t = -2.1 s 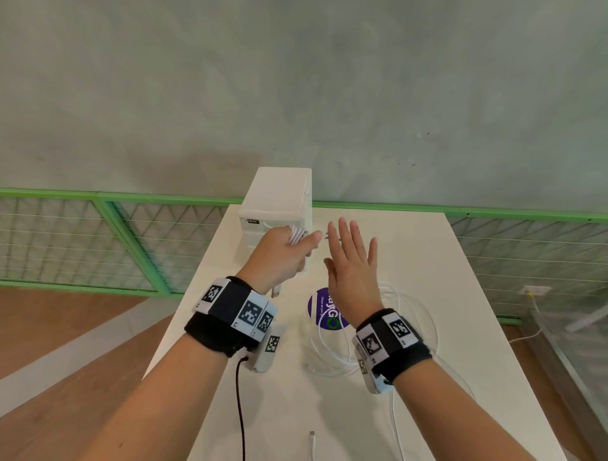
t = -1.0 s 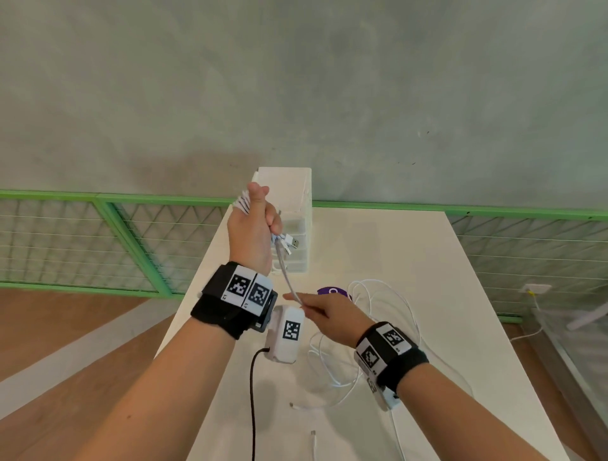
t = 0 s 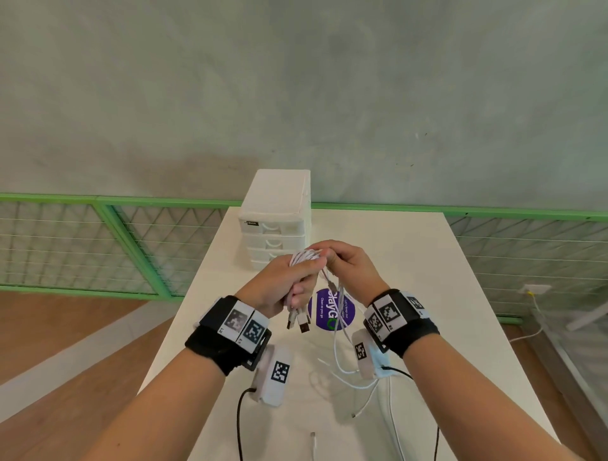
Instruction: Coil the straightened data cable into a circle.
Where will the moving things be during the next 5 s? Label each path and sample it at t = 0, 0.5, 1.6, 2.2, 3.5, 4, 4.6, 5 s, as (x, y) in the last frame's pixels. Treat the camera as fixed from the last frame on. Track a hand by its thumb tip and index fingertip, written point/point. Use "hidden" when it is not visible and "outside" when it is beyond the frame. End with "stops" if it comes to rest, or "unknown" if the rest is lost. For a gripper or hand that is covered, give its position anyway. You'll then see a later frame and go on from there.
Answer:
white data cable bundle: (306, 260) (312, 272) (308, 272) (239, 216) (294, 223) (304, 240) (271, 210) (309, 274)
left hand: (327, 258)/(311, 280) (306, 230)/(317, 254) (298, 200)/(329, 221) (267, 204)/(273, 216) (314, 225)/(310, 243) (328, 239)/(319, 261) (300, 206)/(293, 193) (340, 292)/(309, 299)
right hand: (319, 250)/(308, 249) (319, 254)/(304, 245) (292, 267)/(298, 241) (304, 302)/(294, 305) (325, 259)/(317, 247) (337, 263)/(330, 254) (299, 323)/(287, 322) (328, 286)/(324, 275)

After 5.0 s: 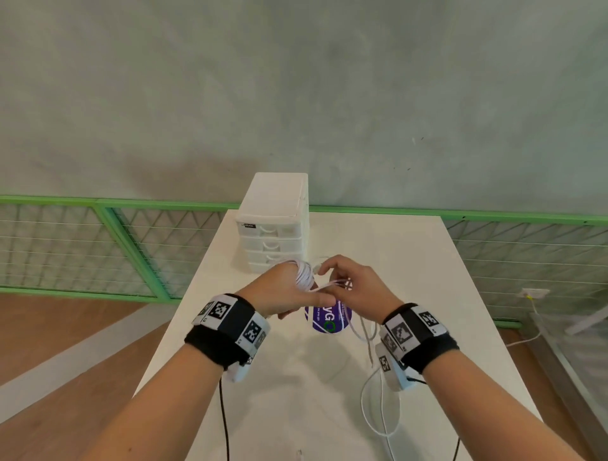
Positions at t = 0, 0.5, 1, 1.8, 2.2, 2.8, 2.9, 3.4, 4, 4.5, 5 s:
white data cable bundle: (304, 276) (253, 239) (226, 232) (265, 240) (261, 242) (262, 247) (267, 246) (293, 262) (289, 275) (232, 266) (250, 258)
left hand: (334, 294)/(304, 300) (286, 244)/(273, 256) (259, 231)/(250, 253) (292, 236)/(281, 260) (289, 235)/(276, 261) (288, 241)/(276, 265) (292, 241)/(280, 264) (322, 278)/(308, 287) (314, 293)/(297, 303) (256, 274)/(243, 286) (270, 273)/(262, 283)
right hand: (323, 287)/(319, 277) (356, 271)/(346, 267) (384, 276)/(376, 284) (342, 266)/(338, 259) (312, 280)/(320, 266) (340, 279)/(337, 264) (322, 286)/(320, 280) (336, 263)/(330, 244) (339, 252)/(336, 257) (381, 251)/(368, 251) (367, 255)/(365, 254)

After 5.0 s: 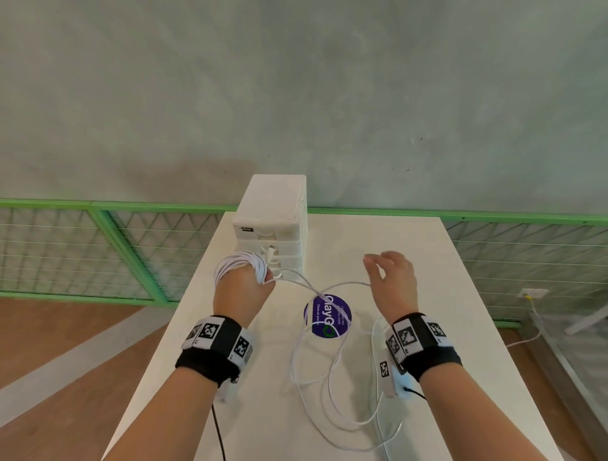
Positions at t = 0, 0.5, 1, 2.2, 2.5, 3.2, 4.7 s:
white data cable bundle: (247, 263) (245, 259) (209, 253) (164, 241) (212, 245) (192, 300) (285, 249)
left hand: (268, 279)/(260, 290) (267, 269)/(261, 282) (235, 253)/(232, 267) (194, 235)/(193, 249) (236, 243)/(238, 255) (218, 301)/(218, 311) (295, 222)/(304, 254)
right hand: (367, 260)/(365, 258) (337, 283)/(333, 286) (420, 323)/(419, 327) (418, 315)/(414, 311) (371, 282)/(365, 260) (401, 266)/(389, 261) (327, 274)/(321, 276)

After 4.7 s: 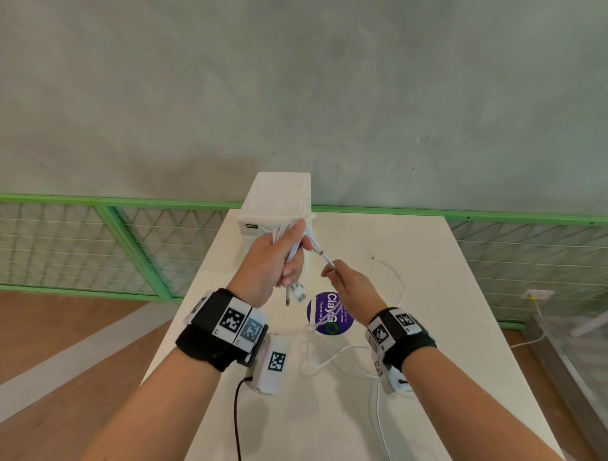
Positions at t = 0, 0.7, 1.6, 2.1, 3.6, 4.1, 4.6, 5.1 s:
white data cable bundle: (290, 245) (263, 253) (292, 219) (305, 255) (309, 270) (311, 249) (243, 219) (306, 269)
left hand: (300, 218)/(308, 250) (288, 251)/(287, 282) (287, 182)/(308, 194) (317, 237)/(315, 271) (333, 272)/(320, 290) (295, 211)/(312, 238) (265, 208)/(272, 225) (329, 272)/(315, 290)
right hand: (331, 271)/(324, 273) (305, 289)/(289, 288) (308, 307)/(300, 308) (313, 265)/(315, 263) (320, 265)/(327, 251) (334, 279)/(318, 268) (311, 319)/(294, 314) (321, 254)/(313, 236)

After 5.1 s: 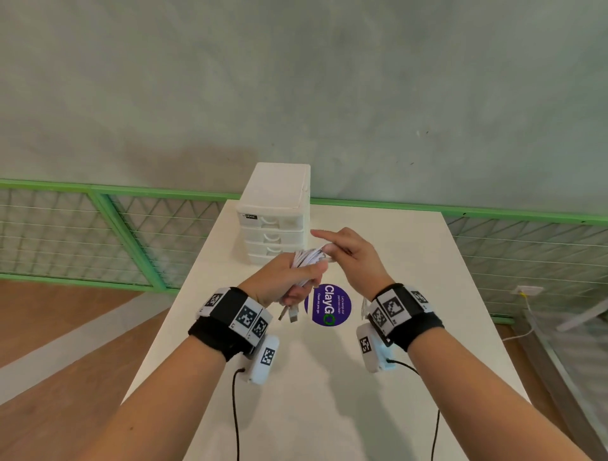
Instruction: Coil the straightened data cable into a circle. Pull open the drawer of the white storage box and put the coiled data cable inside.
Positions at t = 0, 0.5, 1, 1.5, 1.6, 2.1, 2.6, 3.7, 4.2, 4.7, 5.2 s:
white data cable bundle: (308, 259) (318, 256) (319, 269) (315, 244) (317, 246) (338, 268) (312, 233) (303, 237) (292, 252) (264, 274) (271, 277)
translucent white plastic drawer: (260, 259) (260, 259) (260, 259) (260, 259) (260, 259) (260, 259) (260, 259) (266, 277) stops
left hand: (331, 263)/(317, 281) (325, 251)/(314, 265) (332, 242)/(330, 252) (307, 213)/(307, 219) (308, 217)/(306, 227) (334, 245)/(332, 261) (267, 270)/(267, 276) (274, 302)/(272, 304) (266, 306)/(258, 315) (267, 285)/(253, 267) (270, 288)/(261, 268)
right hand: (323, 245)/(315, 227) (344, 218)/(306, 232) (330, 229)/(314, 235) (350, 234)/(323, 227) (353, 235)/(323, 228) (362, 240)/(345, 251) (310, 199)/(311, 200) (292, 211)/(300, 211) (291, 226)/(300, 231) (274, 255)/(276, 261) (277, 269)/(278, 258)

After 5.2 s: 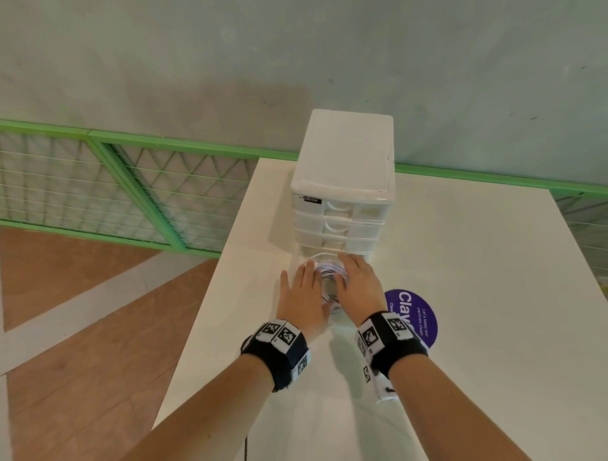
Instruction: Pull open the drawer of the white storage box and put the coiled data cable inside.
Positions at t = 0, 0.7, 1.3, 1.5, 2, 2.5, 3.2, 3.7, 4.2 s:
white data cable bundle: (331, 281) (326, 286) (324, 283) (325, 273) (333, 265) (333, 264) (332, 258) (330, 254) hidden
translucent white plastic drawer: (330, 289) (330, 289) (322, 284) (324, 277) (327, 270) (328, 271) (330, 265) (332, 260) (334, 252)
left hand: (330, 298)/(316, 266) (294, 240)/(298, 229) (323, 171)/(298, 151) stops
right hand: (340, 272)/(340, 253) (312, 312)/(319, 281) (294, 319)/(306, 265) (302, 300)/(309, 255) (312, 290)/(308, 254) (311, 291)/(309, 252) (328, 278)/(316, 263) (335, 273)/(322, 267) (336, 270)/(328, 250)

